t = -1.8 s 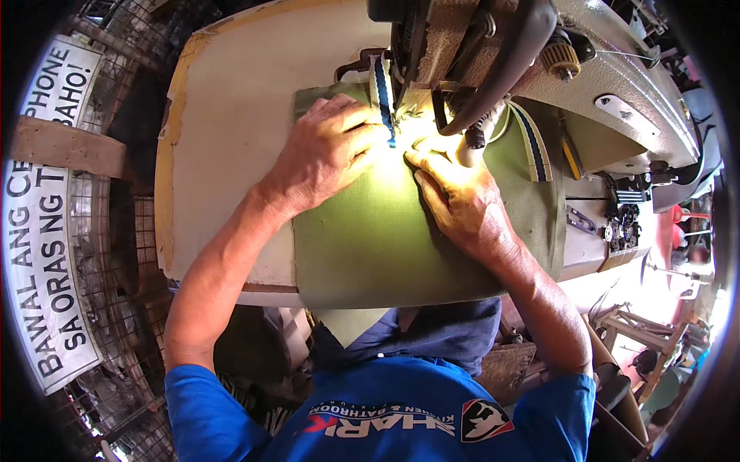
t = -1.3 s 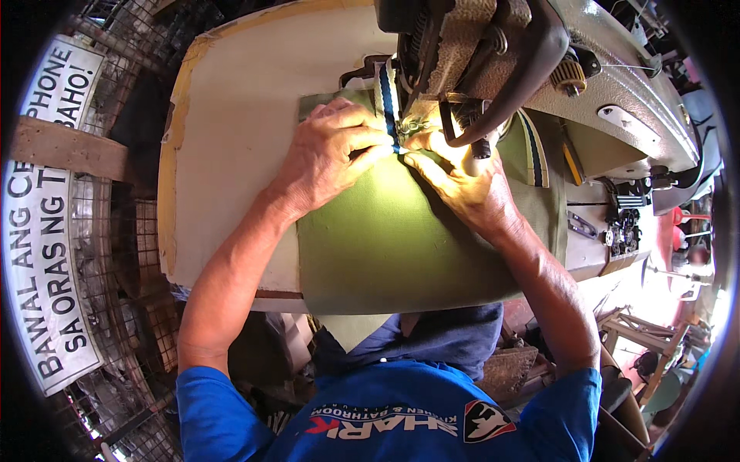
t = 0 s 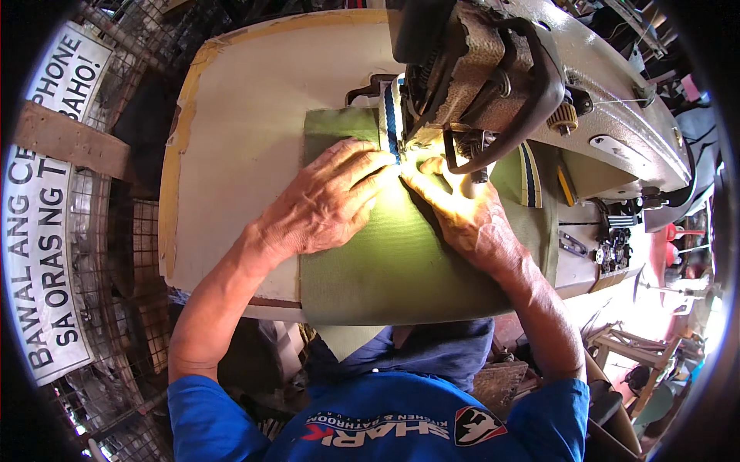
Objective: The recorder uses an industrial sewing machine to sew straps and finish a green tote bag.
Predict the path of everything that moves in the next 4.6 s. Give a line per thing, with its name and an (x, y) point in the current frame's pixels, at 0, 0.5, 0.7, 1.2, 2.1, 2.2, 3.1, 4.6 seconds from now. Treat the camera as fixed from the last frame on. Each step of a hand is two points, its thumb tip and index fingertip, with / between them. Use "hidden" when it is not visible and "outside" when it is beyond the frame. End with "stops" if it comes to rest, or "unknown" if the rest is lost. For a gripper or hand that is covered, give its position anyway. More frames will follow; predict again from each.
olive green fabric panel: (419, 222) (418, 226) (415, 225) (413, 222) (413, 222) (413, 220) (422, 211) (438, 235)
blue and white striped strap: (391, 118) (391, 126) (391, 122) (391, 121) (390, 119) (390, 119) (385, 108) (523, 151)
left hand: (373, 200)/(394, 170) (361, 173)/(380, 144) (369, 169)/(387, 151) (361, 175)/(382, 161) (376, 210)/(387, 183) (378, 216)/(386, 189) (377, 201)/(387, 174) (368, 189)/(381, 132)
right hand: (440, 200)/(406, 172) (429, 195)/(415, 173) (426, 194)/(416, 172) (425, 195)/(416, 179) (438, 197)/(415, 169) (438, 198)/(413, 167) (706, 188)/(708, 165) (511, 314)/(505, 296)

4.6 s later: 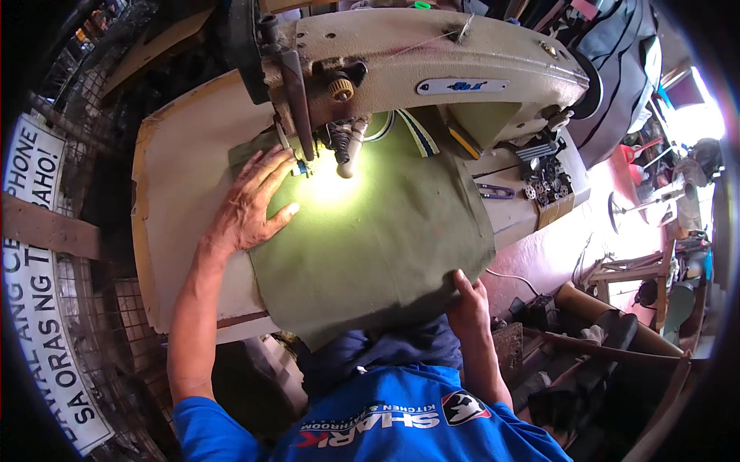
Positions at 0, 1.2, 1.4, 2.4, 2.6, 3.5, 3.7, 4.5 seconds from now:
olive green fabric panel: (364, 225) (363, 209) (371, 208) (383, 212) (389, 207) (331, 174) (330, 166) (330, 173)
blue and white striped strap: (410, 129) (260, 142) (263, 144) (257, 141) (256, 141) (217, 141) stops
left hand: (293, 205)/(289, 157) (326, 205)/(301, 172) (329, 203)/(299, 170) (322, 205)/(295, 171) (307, 202)/(298, 173) (307, 203)/(296, 173) (301, 193)/(299, 175) (305, 207)/(309, 184)
right hand: (465, 275)/(457, 263) (421, 159)/(410, 130) (439, 180)/(436, 160) (490, 174)/(491, 154) (498, 202)/(500, 177) (394, 178)/(377, 158) (346, 191)/(324, 178) (337, 192)/(322, 183)

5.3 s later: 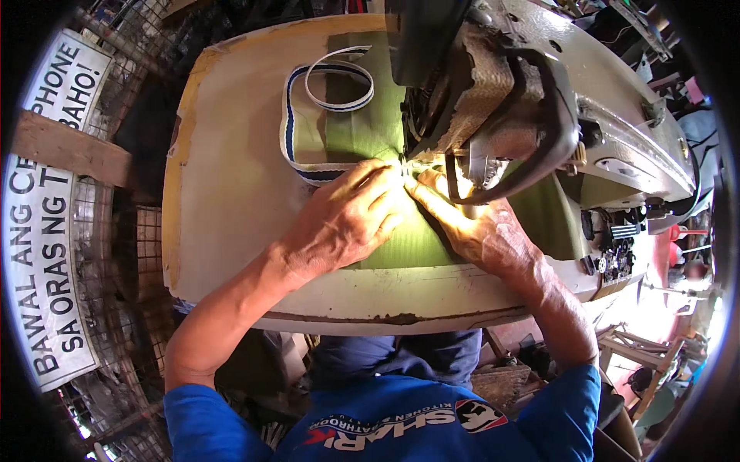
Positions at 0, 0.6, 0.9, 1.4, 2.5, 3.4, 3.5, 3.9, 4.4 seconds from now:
olive green fabric panel: (425, 171) (431, 165) (427, 167) (429, 164) (334, 150) (335, 130) stops
blue and white striped strap: (288, 110) (290, 100) (289, 98) (289, 95) (371, 274) (362, 284) stops
black sewing machine handwheel: (695, 182) (689, 163) (689, 168) (691, 176) (696, 190) stops
left hand: (389, 218)/(396, 201) (390, 206)/(399, 183) (391, 202)/(396, 167) (389, 203)/(396, 158) (345, 241)/(316, 211) (375, 214)/(386, 193) (375, 225)/(390, 198) (373, 226)/(398, 192) (372, 226)/(398, 186)
right hand: (446, 210)/(417, 182) (685, 119)/(685, 112) (682, 129)/(679, 111) (688, 158)/(689, 142) (457, 203)/(459, 187) (496, 175)/(497, 167) (496, 175)/(498, 163) (433, 217)/(419, 194) (430, 219)/(415, 186)

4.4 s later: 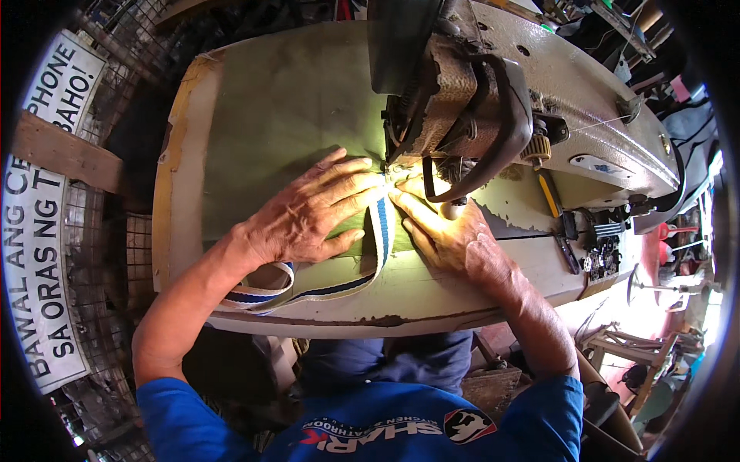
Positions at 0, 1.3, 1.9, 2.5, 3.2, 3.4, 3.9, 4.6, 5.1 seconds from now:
olive green fabric panel: (318, 141) (321, 128) (318, 126) (317, 120) (312, 127) (289, 222) (313, 240) (310, 221) (307, 223)
blue and white striped strap: (349, 286) (345, 269) (345, 270) (344, 266) (350, 275) (450, 257) (393, 186) (493, 219) (404, 182)
left hand: (357, 231)/(381, 192) (355, 217)/(378, 166) (351, 220)/(376, 171) (354, 217)/(380, 164) (361, 223)/(372, 168) (381, 247)/(373, 188) (353, 209)/(369, 187) (359, 220)/(378, 189) (361, 219)/(374, 190)
right hand: (413, 223)/(398, 191) (680, 143)/(677, 126) (690, 168)/(689, 151) (681, 198)/(679, 185) (660, 206)/(666, 203) (633, 223)/(649, 209) (422, 222)/(412, 196) (413, 239)/(412, 209) (429, 248)/(426, 212)

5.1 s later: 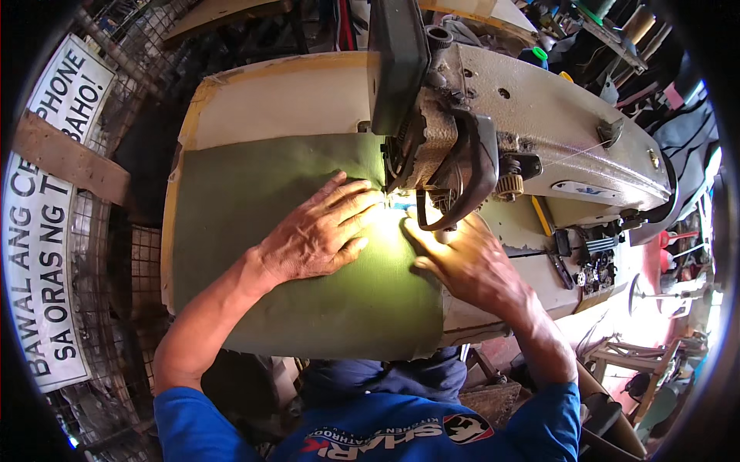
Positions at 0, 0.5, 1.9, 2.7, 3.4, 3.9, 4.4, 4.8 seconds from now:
olive green fabric panel: (312, 245) (314, 245) (320, 242) (319, 242) (321, 241) (320, 241) (321, 221) (318, 206)
blue and white striped strap: (402, 207) (493, 255) (491, 257) stops
left hand: (362, 241)/(375, 214) (366, 243)/(379, 214) (367, 232)/(379, 199) (365, 230)/(372, 190) (371, 232)/(380, 195) (376, 210)/(383, 179) (369, 172)/(379, 142) (382, 165)/(383, 126)
right hand: (426, 268)/(423, 235) (592, 258)/(605, 244) (660, 159)/(663, 141) (582, 267)/(594, 246) (658, 216)/(677, 199) (665, 202)/(668, 185) (659, 141)/(655, 143) (670, 197)/(677, 180)

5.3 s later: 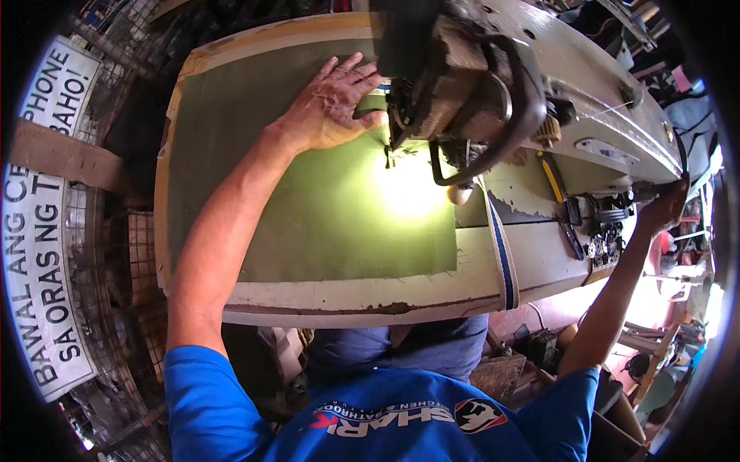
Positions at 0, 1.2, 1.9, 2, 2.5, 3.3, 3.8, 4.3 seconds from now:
olive green fabric panel: (314, 162) (293, 166) (293, 166) (293, 166) (293, 166) (293, 166) (293, 166) (294, 159)
blue and white striped strap: (495, 225) (538, 181) (551, 193) (545, 195) (536, 200) (527, 189) (532, 189) (537, 190)
black sewing machine handwheel: (681, 159) (679, 187) stops
left hand: (382, 120)/(375, 83) (500, 288)/(512, 268) (400, 245)/(414, 227) (380, 239)/(397, 223) (353, 229)/(357, 207) (357, 233)/(368, 221) (364, 235)/(373, 222) (367, 227)/(376, 215)
right hand: (681, 185)/(683, 173) (534, 192)/(528, 187) (495, 230)/(521, 206) (425, 268)/(421, 236) (415, 268)/(398, 232) (404, 269)/(391, 235) (411, 274)/(401, 238) (413, 255)/(398, 221)

